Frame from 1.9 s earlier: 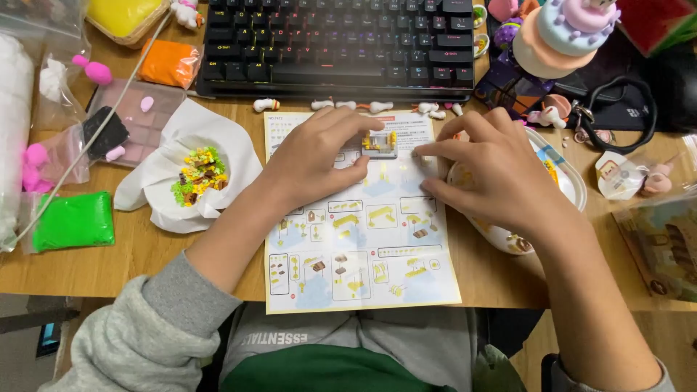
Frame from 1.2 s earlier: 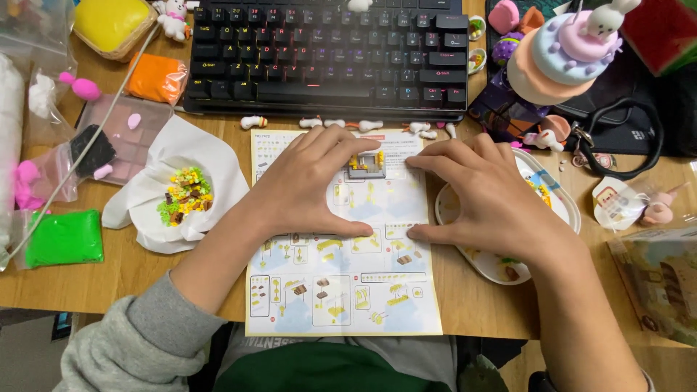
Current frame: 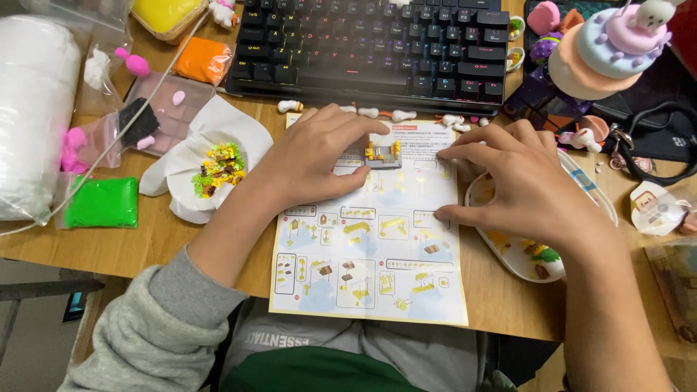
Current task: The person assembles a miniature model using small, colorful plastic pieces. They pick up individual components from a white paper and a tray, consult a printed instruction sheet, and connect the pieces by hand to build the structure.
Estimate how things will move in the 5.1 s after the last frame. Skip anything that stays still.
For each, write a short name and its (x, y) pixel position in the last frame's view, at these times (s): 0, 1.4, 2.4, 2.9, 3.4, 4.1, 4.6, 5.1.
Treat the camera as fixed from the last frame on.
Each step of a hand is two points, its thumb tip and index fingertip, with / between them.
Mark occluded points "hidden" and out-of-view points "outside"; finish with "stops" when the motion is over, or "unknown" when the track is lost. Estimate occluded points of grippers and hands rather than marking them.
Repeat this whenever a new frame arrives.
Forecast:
white paper-lined cup of small bricks: (216, 169) (216, 169) (216, 169) (214, 168) (245, 196) (199, 168) stops
grey and yellow brick model: (382, 154) (325, 153) stops
left hand: (363, 169)/(384, 133) (266, 211)/(281, 198) (226, 193)/(156, 135) (228, 203)/(148, 138) (263, 241)/(189, 164) (224, 199)/(153, 138) (224, 198)/(152, 136) (224, 199)/(160, 141)
right hand: (440, 218)/(440, 161) (509, 241)/(519, 206) (422, 202)/(414, 197) (398, 222)/(394, 214) (356, 270)/(345, 254) (547, 265)/(544, 265) (607, 253)/(587, 232) (623, 263)/(597, 242)

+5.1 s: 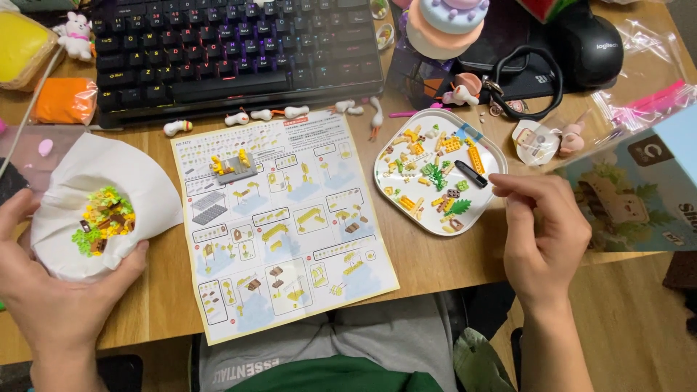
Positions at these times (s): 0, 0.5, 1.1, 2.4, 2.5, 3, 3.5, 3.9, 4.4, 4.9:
white paper-lined cup of small bricks: (100, 216) (102, 220) (94, 225) (130, 241) (130, 242) (124, 239) (125, 234) stops
left hand: (138, 240)/(34, 196) (143, 243)/(29, 199) (140, 249)/(25, 202) (182, 274)/(75, 211) (180, 276)/(77, 211) (175, 267)/(61, 208) (172, 271)/(66, 200) (175, 270)/(73, 200) (172, 268)/(75, 199) (168, 268)/(74, 197)
right hand: (519, 192)/(495, 181) (354, 237)/(339, 218) (232, 279)/(201, 240) (232, 281)/(209, 244) (233, 282)/(207, 241) (243, 286)/(228, 250) (243, 286)/(219, 226) (245, 285)/(220, 220) (244, 283)/(217, 220) (237, 277)/(213, 219)

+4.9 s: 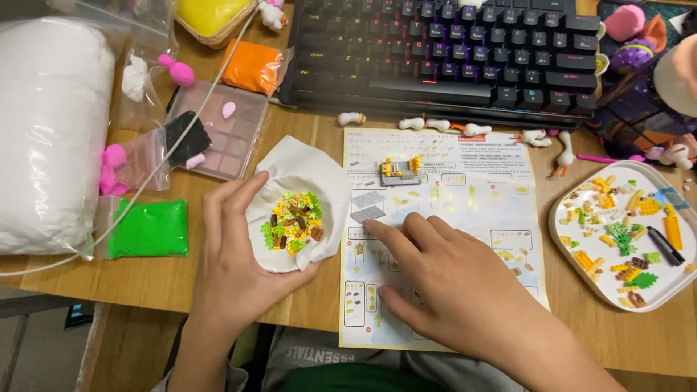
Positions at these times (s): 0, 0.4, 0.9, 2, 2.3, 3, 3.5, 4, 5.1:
white paper-lined cup of small bricks: (292, 218) (293, 218) (296, 227) (300, 231) (293, 231) (284, 240) (281, 246) (283, 248) (286, 238)
left hand: (313, 260)/(262, 175) (314, 263)/(262, 177) (319, 272)/(265, 187) (323, 269)/(277, 197) (312, 270)/(275, 196) (312, 269)/(271, 191) (313, 275)/(269, 190) (313, 281)/(268, 186) (317, 272)/(266, 191)
right hand: (383, 292)/(369, 224) (380, 289)/(372, 233) (335, 296)/(313, 249) (342, 260)/(317, 244) (318, 248)/(321, 247) (334, 236)/(333, 240) (340, 237)/(329, 248) (326, 234)/(331, 227) (321, 249)/(344, 245)

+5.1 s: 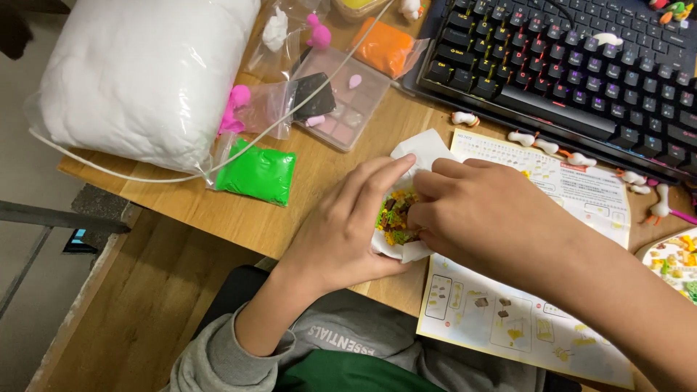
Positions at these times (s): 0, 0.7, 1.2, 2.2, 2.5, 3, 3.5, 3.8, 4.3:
white paper-lined cup of small bricks: (401, 211) (388, 219) (401, 224) (408, 216) (415, 214) (416, 215) (398, 215) (397, 215) (391, 217)
left hand: (410, 252)/(407, 162) (409, 268)/(404, 155) (414, 262)/(418, 173) (418, 260)/(411, 169) (410, 261)/(410, 168) (413, 260)/(413, 169) (409, 256)/(413, 167) (406, 256)/(413, 167) (401, 257)/(411, 165)
right hand: (421, 231)/(446, 233) (411, 236)/(414, 236) (434, 235)/(441, 237) (441, 229)/(453, 224) (539, 213)/(560, 218) (557, 213)/(548, 207) (407, 236)/(408, 236) (413, 225)/(426, 231) (400, 235)/(426, 243)

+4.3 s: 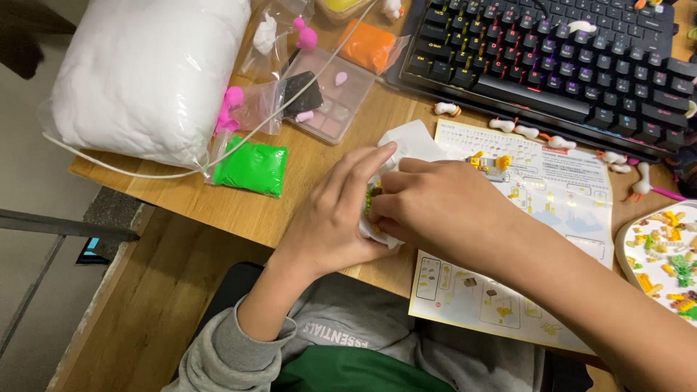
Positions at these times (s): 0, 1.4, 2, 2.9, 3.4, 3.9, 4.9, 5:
white paper-lined cup of small bricks: (374, 200) (373, 198) (371, 193) (390, 190) (391, 182) stops
tiny pale yellow brick: hidden hidden hidden (485, 196) (516, 197) (518, 195) hidden hidden
left hand: (387, 239)/(388, 149) (389, 243)/(382, 142) (396, 235)/(384, 142) (394, 237)/(370, 137) (394, 227)/(365, 130) (394, 225)/(367, 130) stops
right hand: (384, 218)/(408, 224) (395, 216)/(397, 227) (390, 213)/(403, 221) (490, 202)/(489, 203) (527, 206)/(526, 201) (536, 211)/(530, 199) (469, 254)/(469, 224) (467, 254)/(468, 225)

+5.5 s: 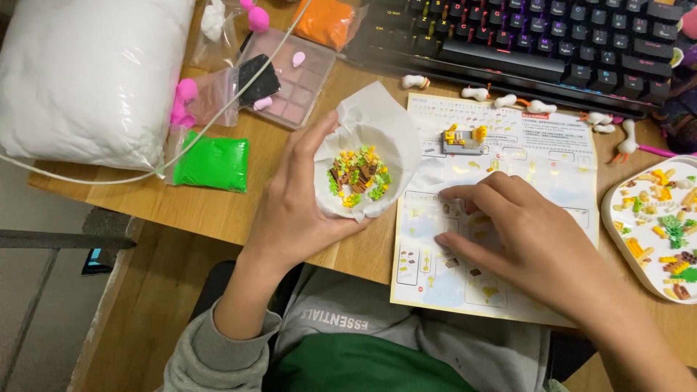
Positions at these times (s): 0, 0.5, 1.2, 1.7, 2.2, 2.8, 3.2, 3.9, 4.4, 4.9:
white paper-lined cup of small bricks: (362, 168) (357, 170) (351, 174) (352, 172) (356, 171) (357, 156) (374, 145) (471, 128) stops
left hand: (370, 217)/(329, 119) (368, 220)/(332, 125) (369, 218)/(336, 126) (371, 221)/(337, 125) (370, 221)/(337, 127) (359, 197)/(308, 109) (370, 180)/(322, 98) (446, 192)/(425, 125) (434, 142)/(432, 129) (419, 138)/(414, 135)
right hand: (445, 243)/(443, 200) (416, 205)/(400, 186) (410, 198)/(375, 164) (408, 202)/(385, 173) (446, 198)/(407, 176) outside outside outside outside outside/(690, 295)

